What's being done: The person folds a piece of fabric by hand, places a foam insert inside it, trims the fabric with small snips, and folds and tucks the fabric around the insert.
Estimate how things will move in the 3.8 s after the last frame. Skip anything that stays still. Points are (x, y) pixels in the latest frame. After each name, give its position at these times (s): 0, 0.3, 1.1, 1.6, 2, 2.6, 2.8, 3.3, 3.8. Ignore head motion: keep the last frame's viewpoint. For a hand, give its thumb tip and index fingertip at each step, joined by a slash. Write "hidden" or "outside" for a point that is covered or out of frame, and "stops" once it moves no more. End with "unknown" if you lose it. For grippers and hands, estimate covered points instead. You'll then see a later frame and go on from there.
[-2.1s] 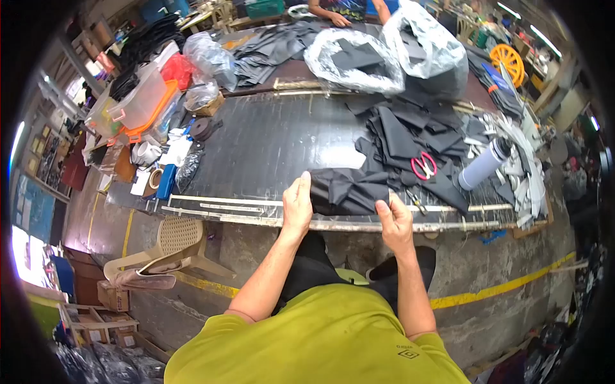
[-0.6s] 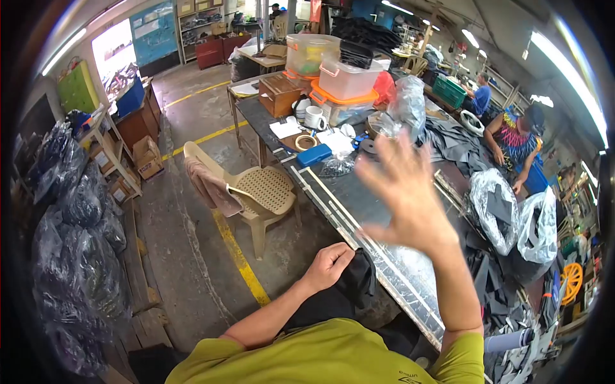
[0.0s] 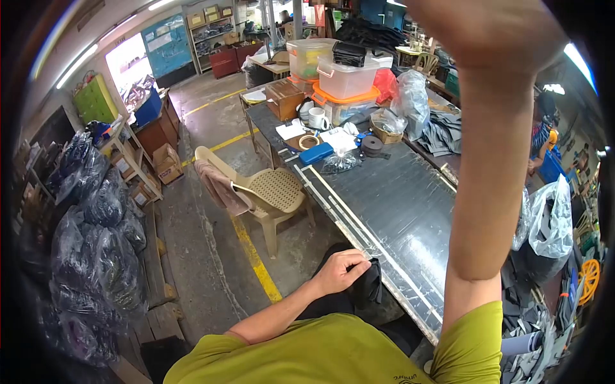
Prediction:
black fabric piece: (366, 282) (364, 281) (368, 251) (407, 269) (431, 289) (434, 277) (431, 276) (431, 281) (432, 289)
left hand: (369, 265)/(363, 267) (364, 260)/(362, 261) (361, 217)/(360, 218) (415, 257)/(418, 249) (448, 249)/(439, 256) (431, 240)/(429, 243) (425, 242)/(423, 238) (410, 275)/(405, 271) (407, 279)/(398, 276)

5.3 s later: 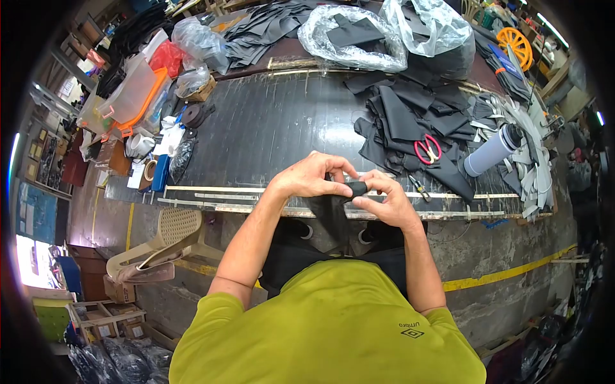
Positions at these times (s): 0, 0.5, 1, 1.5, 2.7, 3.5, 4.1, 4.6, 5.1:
black fabric piece: (332, 211) (328, 210) (349, 183) (352, 181) (346, 206) (337, 203) (335, 191) (336, 201) (336, 198)
left hand: (349, 192)/(352, 178) (356, 188)/(354, 186) (360, 206)/(350, 173) (349, 202)/(351, 193) (352, 187)/(351, 182) (332, 159)/(332, 165) (312, 153)/(309, 158) (320, 158)/(315, 162) (317, 157)/(312, 163)
right hand: (356, 200)/(360, 191) (359, 203)/(362, 202) (377, 199)/(375, 208) (402, 211)/(405, 182) (362, 189)/(366, 181) (348, 191)/(347, 191) (365, 181)/(357, 164) (362, 187)/(358, 183) (363, 183)/(360, 179)

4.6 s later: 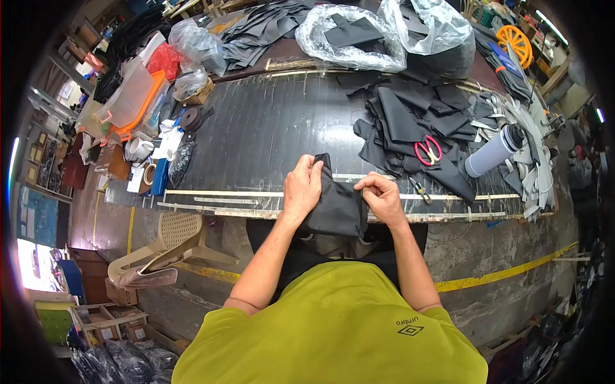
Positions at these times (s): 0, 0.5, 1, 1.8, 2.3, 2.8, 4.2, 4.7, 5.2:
black fabric piece: (335, 205) (335, 202) (321, 185) (327, 183) (330, 184) (342, 180) (351, 174) (348, 175) (357, 179)
left hand: (318, 162)/(314, 165) (316, 161)/(311, 167) (294, 149)/(284, 145) (344, 198)/(333, 172) (350, 202)/(332, 170) (305, 203)/(301, 182) (322, 200)/(318, 183) (294, 171)/(297, 160) (320, 193)/(322, 176)
right hand: (362, 190)/(357, 187) (363, 187)/(360, 183) (358, 196)/(357, 190) (375, 171)/(381, 176) (366, 178)/(373, 189) (368, 186)/(374, 191) (338, 196)/(339, 185) (337, 197)/(340, 179) (347, 202)/(352, 183)

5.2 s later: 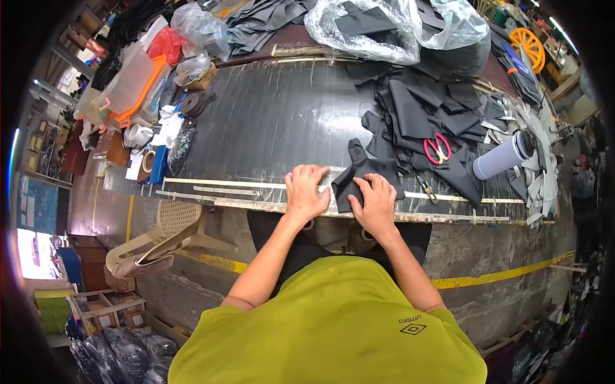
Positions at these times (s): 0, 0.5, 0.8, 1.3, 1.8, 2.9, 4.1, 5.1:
black fabric piece: (363, 175) (361, 179) (351, 184) (357, 184) (356, 186) (355, 187) (336, 170) (336, 166)
left hand: (324, 188)/(327, 170) (328, 170)/(332, 166) (322, 169)/(328, 161) (334, 187)/(336, 171) (331, 183)/(334, 164) (335, 176)/(340, 172) (363, 194)/(364, 168) (358, 199)/(365, 171)
right hand: (352, 198)/(358, 179) (351, 200)/(360, 177) (342, 205)/(358, 170) (349, 205)/(366, 169) (353, 206)/(366, 170) (351, 206)/(366, 170) (382, 186)/(385, 172) (376, 162)/(380, 170)

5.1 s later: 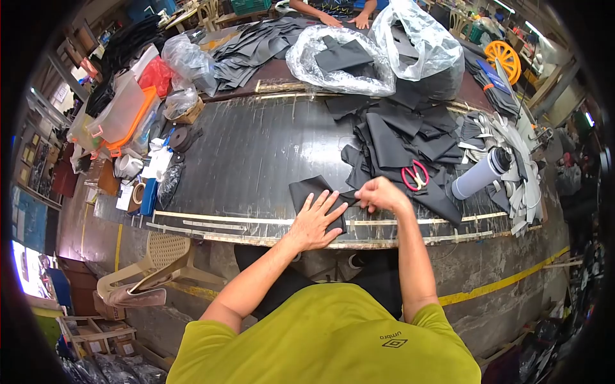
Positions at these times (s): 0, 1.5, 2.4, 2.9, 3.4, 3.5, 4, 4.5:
black fabric piece: (318, 200) (317, 216) (318, 215) (323, 216) (302, 212) (302, 212) (316, 214) (316, 214)
gray foam insert: hidden hidden (419, 53) (368, 135) (353, 231) (360, 230) (389, 227) (373, 230)
left hand: (340, 230)/(345, 203) (337, 220)/(328, 193) (338, 220)/(328, 189) (328, 211)/(315, 184) (338, 215)/(340, 209) (338, 215)/(339, 210) (352, 231)/(339, 224) (343, 218)/(338, 219)
right hand: (355, 194)/(360, 201) (423, 36)/(422, 28) (423, 28)/(427, 24) (383, 163)/(385, 162) (370, 227)/(368, 214) (375, 229)/(373, 218) (401, 235)/(405, 218) (391, 237)/(389, 229)

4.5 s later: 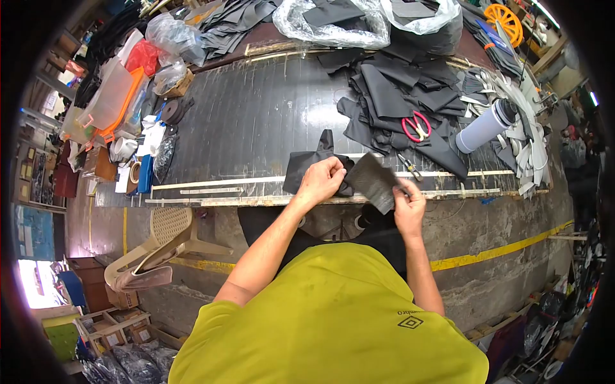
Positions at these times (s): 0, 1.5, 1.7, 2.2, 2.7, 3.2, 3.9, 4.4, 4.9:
black fabric piece: (313, 167) (326, 142) (323, 137) (318, 136) (323, 126) (322, 133) (330, 130) (336, 133) (350, 130)
gray foam insert: (375, 181) (354, 191) (343, 187) (340, 178) (334, 179) (330, 184) (342, 189) (356, 188) (354, 177)
left hand: (343, 170)/(337, 172) (330, 164)/(330, 157) (318, 154)/(327, 152) (336, 167)/(283, 136) (323, 165)/(319, 160) (325, 155)/(319, 154) (340, 155)/(339, 156) (352, 170)/(354, 166) (332, 164)/(312, 143)
right hand: (394, 189)/(392, 180) (356, 162)/(359, 157) (366, 165)/(366, 156) (363, 171)/(358, 152) (346, 181)/(345, 164) (342, 178)/(338, 166) (358, 168)/(351, 160) (369, 160)/(370, 152) (366, 150)/(371, 145)

